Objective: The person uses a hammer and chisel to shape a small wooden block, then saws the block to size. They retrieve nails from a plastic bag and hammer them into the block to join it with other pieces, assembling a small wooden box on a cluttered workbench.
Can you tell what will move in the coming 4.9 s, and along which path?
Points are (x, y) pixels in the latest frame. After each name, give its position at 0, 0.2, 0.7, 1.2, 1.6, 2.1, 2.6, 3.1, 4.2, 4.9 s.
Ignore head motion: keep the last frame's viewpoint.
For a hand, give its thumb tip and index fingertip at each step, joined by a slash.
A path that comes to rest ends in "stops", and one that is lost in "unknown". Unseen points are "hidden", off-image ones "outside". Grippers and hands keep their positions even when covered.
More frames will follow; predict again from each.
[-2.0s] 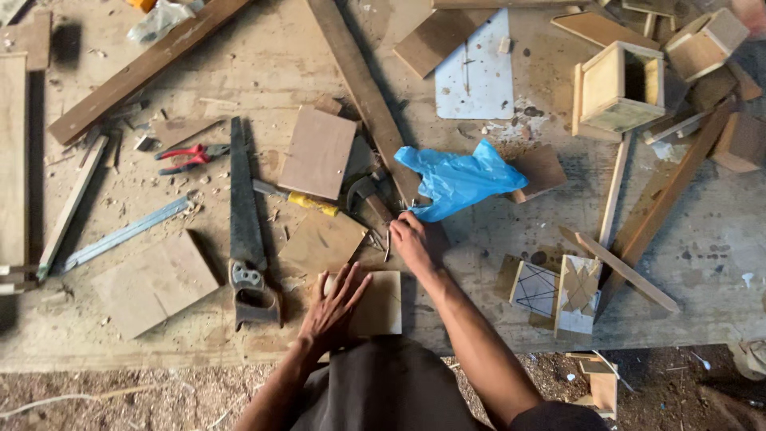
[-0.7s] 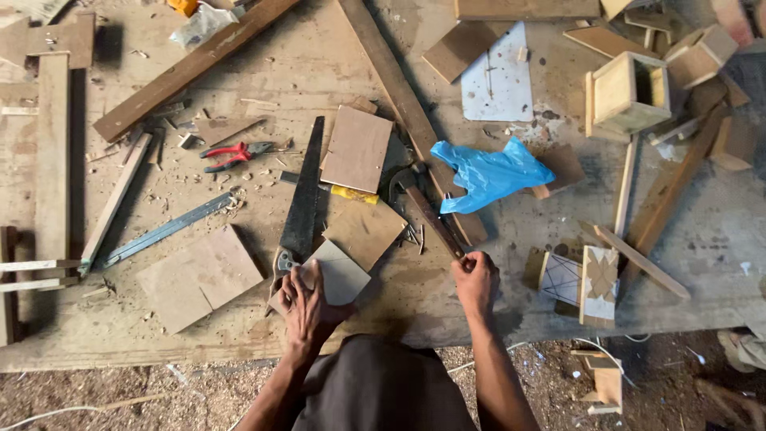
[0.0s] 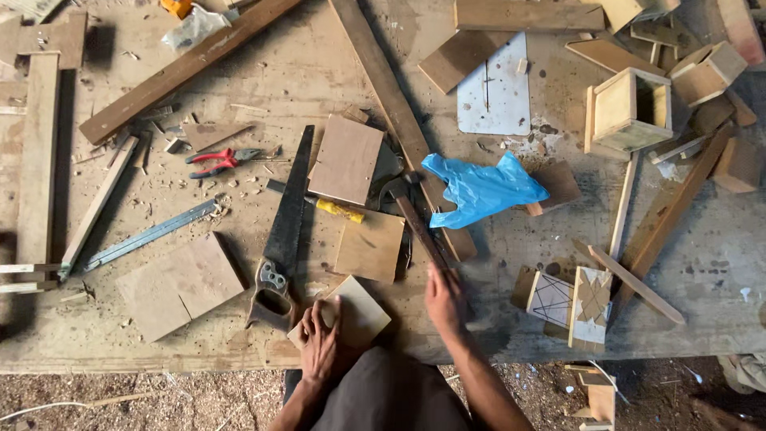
pale plywood panel: (353, 315) (363, 310) (346, 264) (424, 207) (384, 268) (384, 268) (384, 268) (384, 268) hidden (346, 302)
claw hammer: (421, 233) (421, 233) (421, 233) (421, 233) (421, 233) (421, 233) (421, 233) (421, 233) (537, 134) (459, 202)
hand saw: (285, 233) (285, 233) (285, 233) (285, 233) (285, 233) (294, 233) (265, 128) (260, 134) stops
brown square wood piece: (370, 245) (370, 245) (370, 245) (471, 176) (472, 185) stops
small nail: (424, 266) (412, 265) (434, 267) (457, 269) (446, 253) hidden hidden hidden hidden hidden
left hand: (325, 335)/(338, 305) (334, 338)/(344, 309) (339, 286)/(346, 237) (437, 244)/(418, 188) (362, 272)/(327, 239) (317, 282)/(277, 264) (299, 175)/(259, 158) (325, 252)/(332, 260) (464, 192)/(468, 197) (362, 310)/(338, 280)
right hand: (432, 275)/(432, 262) (414, 277)/(412, 268) (438, 276)/(436, 266) (457, 274)/(456, 265) (435, 268)/(433, 256) (403, 268)/(417, 251) (355, 268)/(362, 252) (350, 262)/(351, 259) (494, 177)/(514, 158) (445, 226)/(458, 223)

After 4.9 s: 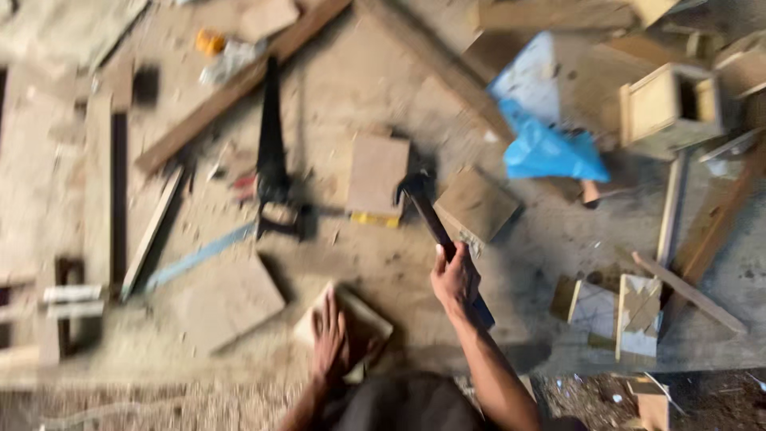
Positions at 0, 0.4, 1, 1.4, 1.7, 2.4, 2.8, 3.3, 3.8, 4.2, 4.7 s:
pale plywood panel: (347, 330) (313, 333) (314, 305) (305, 305) (309, 300) (300, 309) (298, 312) (297, 312) (301, 309) (301, 311) (305, 316)
claw hammer: (440, 237) (342, 299) (308, 291) (308, 291) (308, 291) (308, 291) (308, 291) (308, 291) (308, 291) (308, 291) (327, 308)
small nail: hidden hidden hidden hidden (261, 294) (283, 300) (286, 301) (286, 303) (289, 303) (291, 299) (296, 303)
left hand: (362, 339)/(337, 309) (327, 340)/(275, 325) (324, 337)/(288, 288) (261, 311)/(273, 291) (256, 307)/(265, 296) (280, 305)/(283, 296) (282, 308)/(285, 298) (281, 310)/(287, 300) (279, 310)/(288, 299) (283, 304)/(292, 294) (285, 309)/(294, 300)
right hand: (439, 252)/(452, 248) (366, 291)/(380, 285) (334, 302)/(349, 279) (319, 310)/(329, 292) (325, 306)/(329, 290) (326, 311)/(319, 294) (326, 310)/(316, 292) (324, 309)/(314, 292) (321, 310)/(315, 294) (365, 277)/(373, 267) (356, 274)/(371, 252)

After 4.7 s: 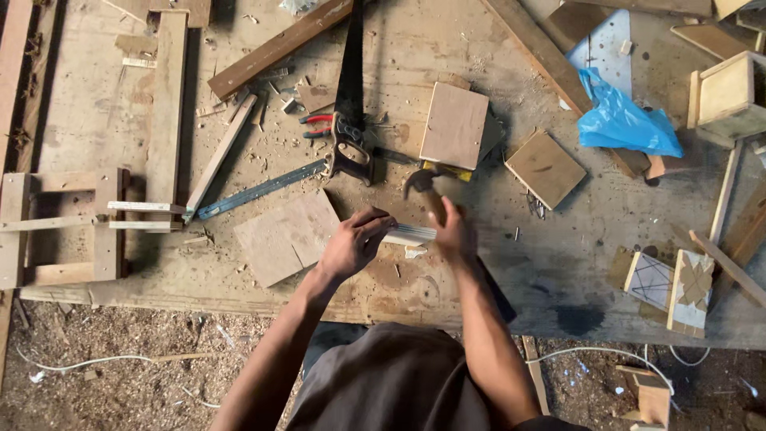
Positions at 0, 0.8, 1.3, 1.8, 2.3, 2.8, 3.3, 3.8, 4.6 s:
claw hammer: (445, 223) (426, 318) (415, 336) (401, 348) (403, 340) (406, 317) (419, 246) (420, 249) (424, 243)
small nail: (394, 225) hidden hidden hidden hidden hidden (404, 227) (409, 221) (399, 218)
left hand: (382, 230)/(393, 222) (393, 226)/(402, 221) (395, 224)/(405, 218) (396, 230)/(408, 226) (395, 228)/(401, 227) (395, 230)/(405, 225) (401, 223)/(404, 222) (402, 219)/(404, 219) (393, 218)/(399, 210)
right hand: (429, 215)/(444, 196) (444, 271)/(455, 255) (448, 279)/(460, 262) (451, 273)/(463, 257) (448, 276)/(459, 271) (440, 270)/(448, 270) (426, 223)/(436, 235) stops

